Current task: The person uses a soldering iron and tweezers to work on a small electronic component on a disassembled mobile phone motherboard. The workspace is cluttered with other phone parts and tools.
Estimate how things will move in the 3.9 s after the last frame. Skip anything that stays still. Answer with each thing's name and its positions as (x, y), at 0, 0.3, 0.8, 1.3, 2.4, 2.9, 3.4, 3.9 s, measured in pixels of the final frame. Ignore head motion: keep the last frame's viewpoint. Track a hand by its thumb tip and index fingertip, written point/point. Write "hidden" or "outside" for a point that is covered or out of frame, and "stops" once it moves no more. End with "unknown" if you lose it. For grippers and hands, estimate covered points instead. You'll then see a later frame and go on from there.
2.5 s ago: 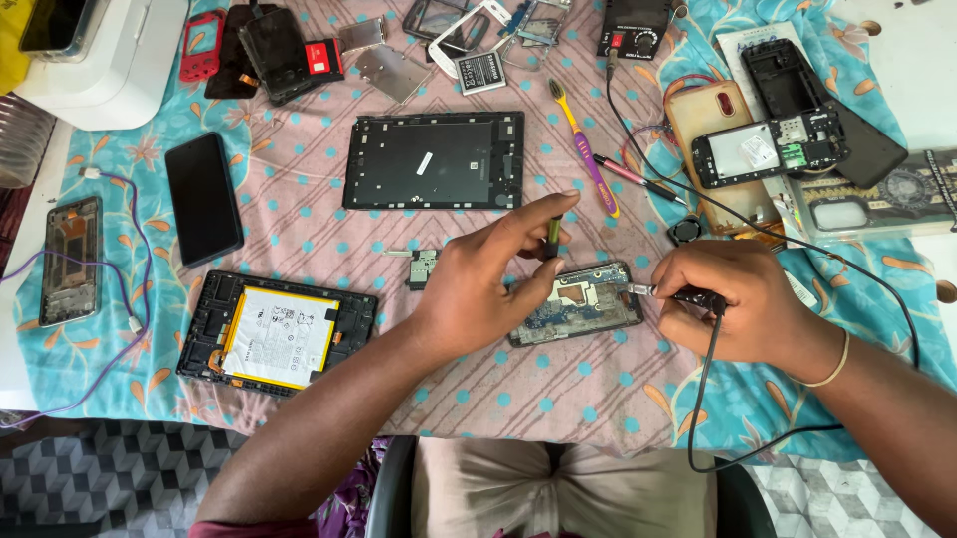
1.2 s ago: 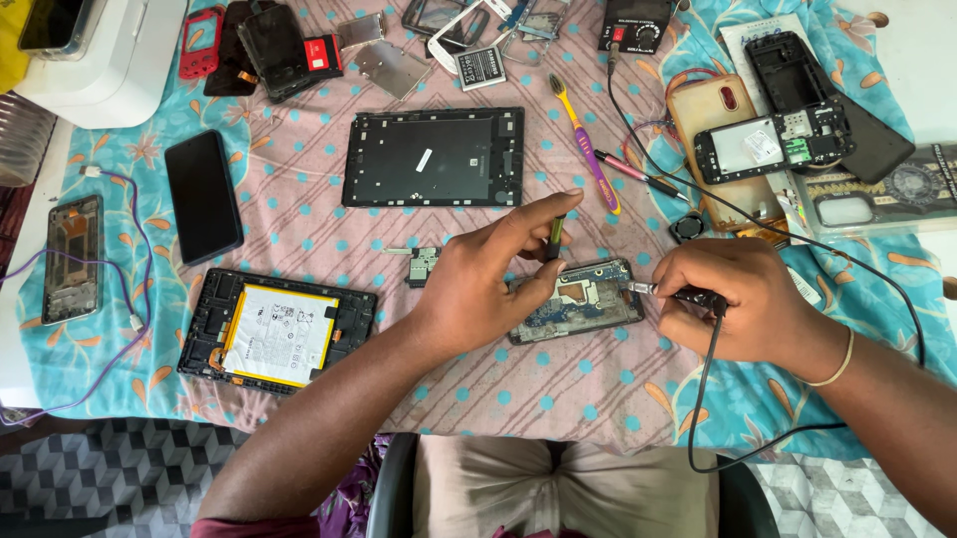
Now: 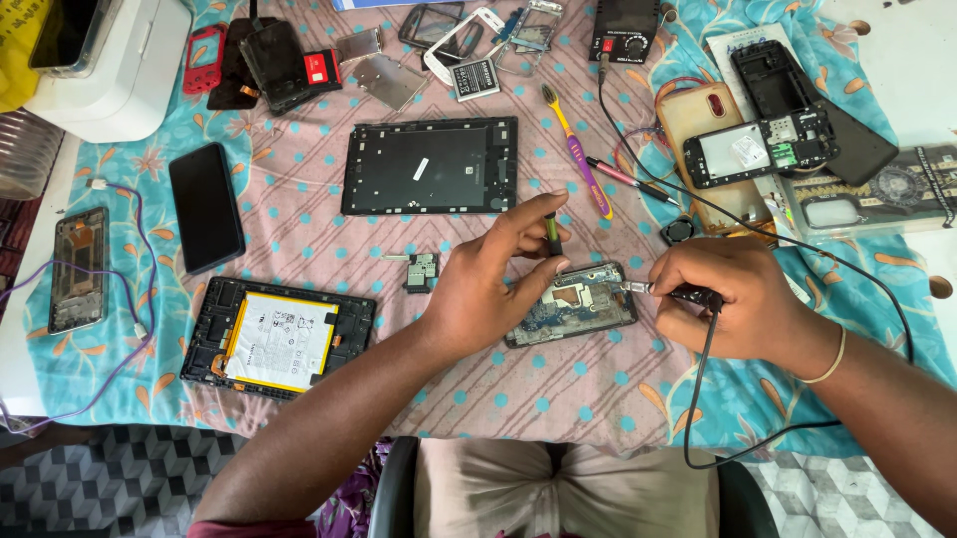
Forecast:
black corded soldering iron: (682, 293) (679, 303) (672, 309) (662, 317) (656, 306) (669, 293) (671, 291) (664, 299)
right hand: (664, 306)/(672, 294) (655, 319)/(662, 306) (650, 323)/(656, 310) (646, 329)/(650, 314) (633, 313)/(634, 298) (645, 307)/(645, 290) (645, 299)/(648, 286) (641, 309)/(645, 296)

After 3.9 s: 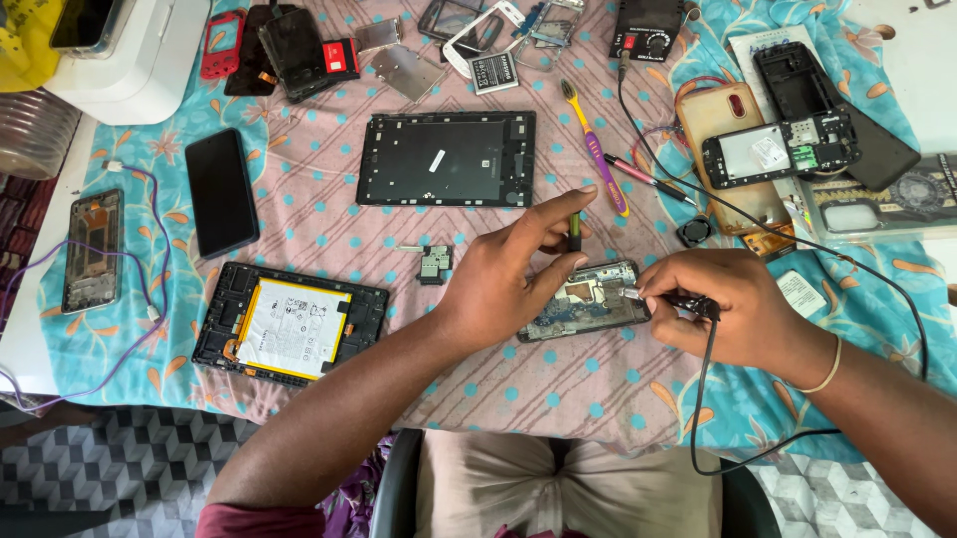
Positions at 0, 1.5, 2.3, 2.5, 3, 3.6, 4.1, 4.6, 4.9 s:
black corded soldering iron: (679, 300) (677, 304) (685, 301) (690, 296) (691, 293) (683, 311) (652, 337) (661, 356) (643, 361)
green-handled tweezers: (574, 232) (584, 219) (579, 223) (580, 221) (579, 223) (584, 245) (581, 256) stops
left hand: (580, 262)/(580, 192) (586, 248)/(576, 176) (584, 254)/(581, 181) (585, 253)/(582, 179) (588, 257)/(585, 181) (590, 276)/(596, 202) (580, 277)/(607, 210) (581, 279)/(604, 213) (580, 278)/(599, 211)
right hand: (655, 310)/(660, 297) (661, 320)/(674, 305) (661, 318)/(671, 301) (666, 314)/(674, 298) (667, 308)/(678, 296) (656, 337)/(666, 316) (618, 350)/(640, 331) (630, 356)/(645, 346) (615, 364)/(632, 355)

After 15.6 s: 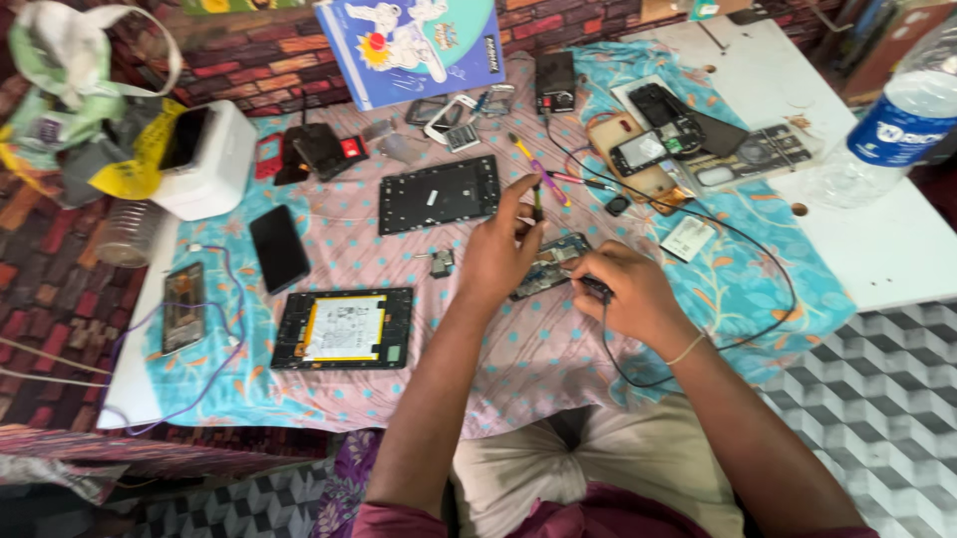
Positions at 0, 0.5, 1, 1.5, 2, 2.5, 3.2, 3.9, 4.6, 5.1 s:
black corded soldering iron: (589, 284) (593, 284) (610, 281) (603, 273) (601, 274) (596, 275) (587, 278) (584, 282) (578, 286) (577, 286)
right hand: (575, 294)/(579, 277) (582, 292)/(586, 278) (592, 298)/(601, 279) (589, 286)/(598, 273) (583, 282)/(592, 271) (580, 285)/(588, 272) (572, 286)/(575, 271) (570, 292)/(573, 274) stops

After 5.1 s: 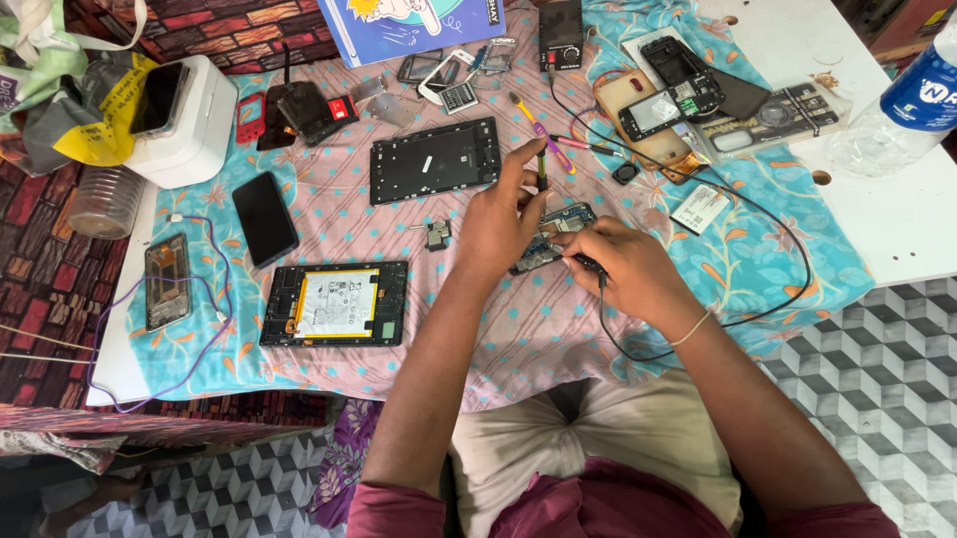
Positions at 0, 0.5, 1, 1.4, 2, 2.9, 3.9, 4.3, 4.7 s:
black corded soldering iron: (583, 260) (585, 262) (584, 260) (584, 260) (625, 239) (669, 220) (636, 230) (632, 236) (632, 240)
right hand: (568, 268)/(573, 252) (571, 271)/(576, 253) (570, 268)/(573, 253) (570, 266)/(573, 253) (609, 245)/(604, 232) (651, 223)/(654, 226) (618, 238)/(614, 229) (616, 245)/(611, 235) (616, 249)/(610, 238)

